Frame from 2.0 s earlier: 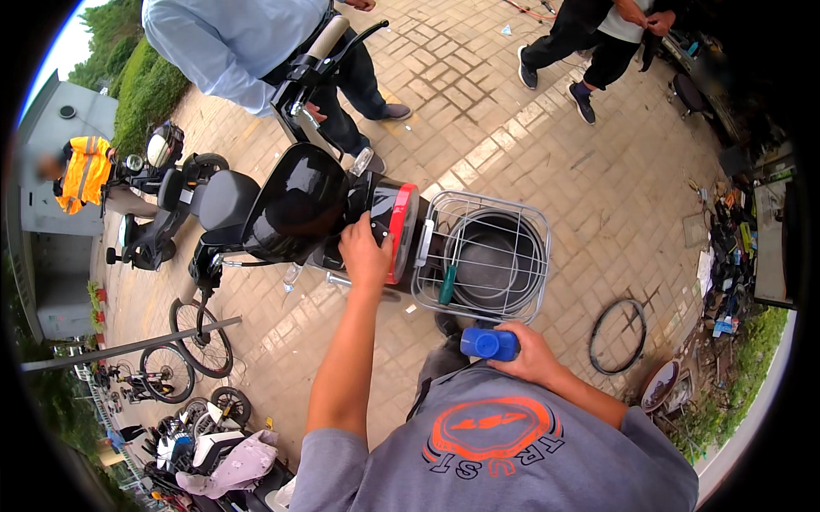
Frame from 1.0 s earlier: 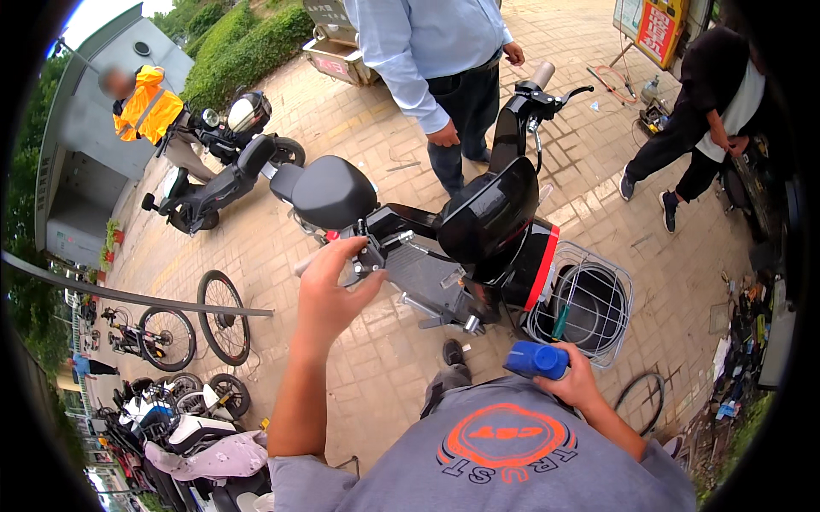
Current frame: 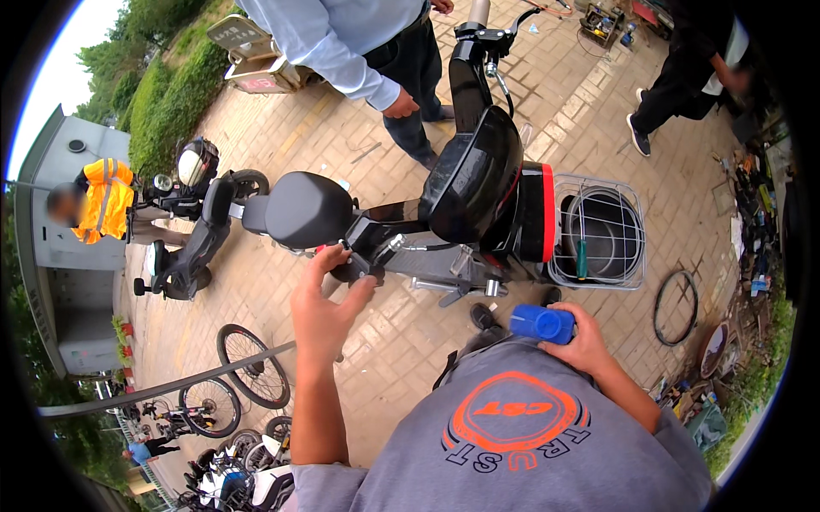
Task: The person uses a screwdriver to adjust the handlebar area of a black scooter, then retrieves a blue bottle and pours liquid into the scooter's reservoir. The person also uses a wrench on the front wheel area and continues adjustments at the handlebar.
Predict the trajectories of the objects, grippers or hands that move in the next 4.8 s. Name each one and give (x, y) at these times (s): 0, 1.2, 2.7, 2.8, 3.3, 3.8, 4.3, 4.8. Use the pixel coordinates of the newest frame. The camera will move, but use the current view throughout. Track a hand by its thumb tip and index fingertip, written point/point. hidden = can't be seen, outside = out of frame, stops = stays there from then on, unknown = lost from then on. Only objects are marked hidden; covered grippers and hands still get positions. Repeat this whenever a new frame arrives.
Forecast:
blue plastic bottle: (542, 324) (454, 355) (333, 398) (334, 396) (335, 398) (332, 399) stops
green-handled screwdriver: (582, 252) (583, 257) (361, 179) (361, 178) (351, 180) (340, 184) (347, 179) (329, 173)
left hand: (370, 283)/(338, 248) (466, 384)/(429, 345) (345, 410)/(317, 397) (346, 408)/(317, 396) (347, 411)/(318, 399) (344, 411)/(315, 399) stops
right hand: (543, 348)/(555, 310) (588, 243)/(586, 235) (333, 238)/(329, 211) (334, 236)/(328, 208) (335, 243)/(326, 219) (337, 260)/(342, 252) (346, 252)/(346, 236) (320, 244)/(325, 238)

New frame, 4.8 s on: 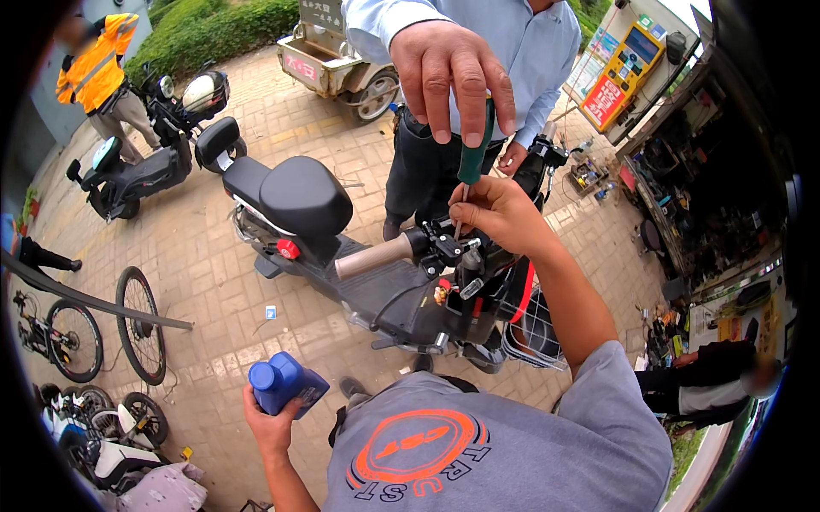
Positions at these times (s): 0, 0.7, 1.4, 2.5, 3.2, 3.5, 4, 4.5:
green-handled screwdriver: (470, 168) (445, 175) (445, 175) (447, 177) (450, 172) (445, 171) (452, 170) (444, 174)
right hand: (453, 208)/(453, 207) (435, 214)/(437, 212) (435, 209)/(438, 206) (434, 214)/(441, 206) (439, 212)/(441, 210) (437, 212)/(432, 205) (438, 213)/(437, 209) (440, 214)/(440, 208)

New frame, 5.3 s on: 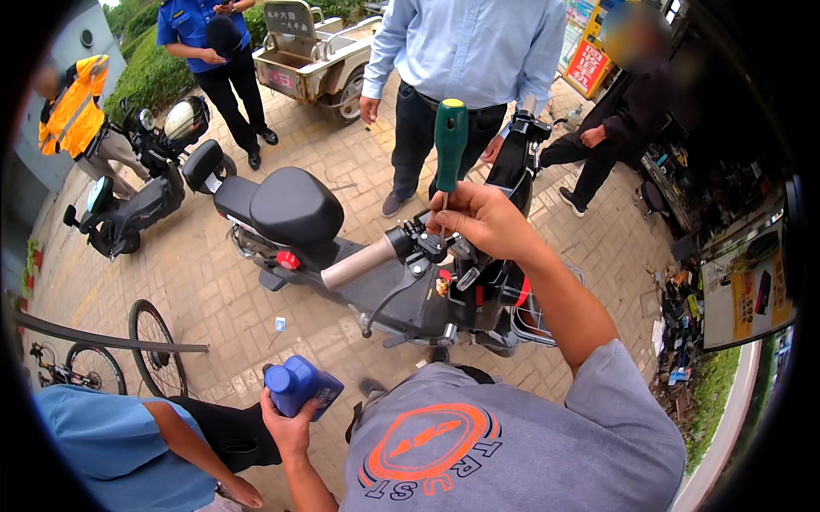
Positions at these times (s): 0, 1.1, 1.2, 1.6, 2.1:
blue plastic bottle: (302, 387) (306, 389) (305, 391) (337, 397) (368, 411)
green-handled screwdriver: (448, 165) (436, 170) (431, 173) (408, 178) (417, 183)
left hand: (316, 402)/(280, 382) (318, 404)/(282, 385) (319, 405)/(283, 387) (353, 410)/(311, 396) (387, 423)/(345, 418)
right hand: (439, 217)/(434, 210) (429, 221)/(426, 219) (426, 223)/(428, 221) (421, 225)/(417, 225) (439, 188)/(393, 187)

